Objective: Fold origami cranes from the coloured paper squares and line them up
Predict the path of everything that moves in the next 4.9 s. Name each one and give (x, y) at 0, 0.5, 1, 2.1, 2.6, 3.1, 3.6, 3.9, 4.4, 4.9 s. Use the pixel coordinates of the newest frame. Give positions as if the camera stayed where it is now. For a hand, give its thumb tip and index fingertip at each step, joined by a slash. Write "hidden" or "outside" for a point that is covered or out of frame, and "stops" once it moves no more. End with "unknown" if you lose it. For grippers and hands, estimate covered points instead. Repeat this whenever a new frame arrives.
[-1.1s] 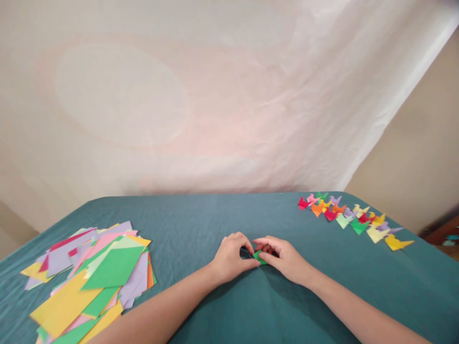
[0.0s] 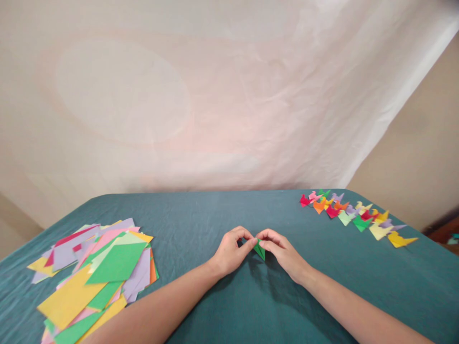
left hand: (255, 240)/(255, 246) (259, 243)/(257, 248) (256, 239)/(255, 247) (253, 236)/(252, 244) (251, 241)/(254, 243) (250, 239)/(252, 241) (250, 240)/(256, 241) (247, 240)/(253, 240) (248, 243)/(254, 241) (250, 252)/(250, 256)
right hand: (261, 243)/(259, 244) (266, 251)/(264, 248) (265, 247)/(262, 248) (259, 246)/(259, 251) (259, 244)/(258, 249) (263, 239)/(262, 245) (264, 239)/(262, 237) (262, 244)/(258, 243) stops

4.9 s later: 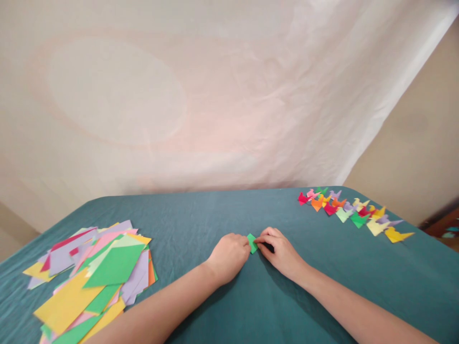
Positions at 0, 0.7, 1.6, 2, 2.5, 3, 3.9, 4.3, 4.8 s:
left hand: (249, 251)/(249, 255) (247, 260)/(258, 250) (254, 255)/(251, 248) (254, 255)/(255, 245) stops
right hand: (259, 244)/(254, 245) (260, 245)/(252, 245) (265, 242)/(265, 243) (263, 243)/(267, 247) (263, 244)/(266, 247) (263, 244)/(267, 247) (262, 245)/(261, 240) (260, 247)/(252, 249) (261, 244)/(253, 246)

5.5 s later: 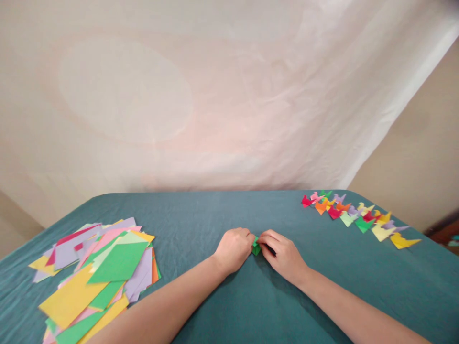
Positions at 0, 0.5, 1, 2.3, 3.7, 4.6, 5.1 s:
left hand: (251, 245)/(252, 247) (253, 246)/(253, 247) (253, 243)/(253, 243) (252, 247)/(255, 237) stops
right hand: (264, 246)/(257, 247) (263, 249)/(257, 240) (261, 248)/(257, 241) (263, 240)/(256, 241) (258, 240)/(254, 239) (259, 236)/(254, 243) (258, 235)/(255, 242)

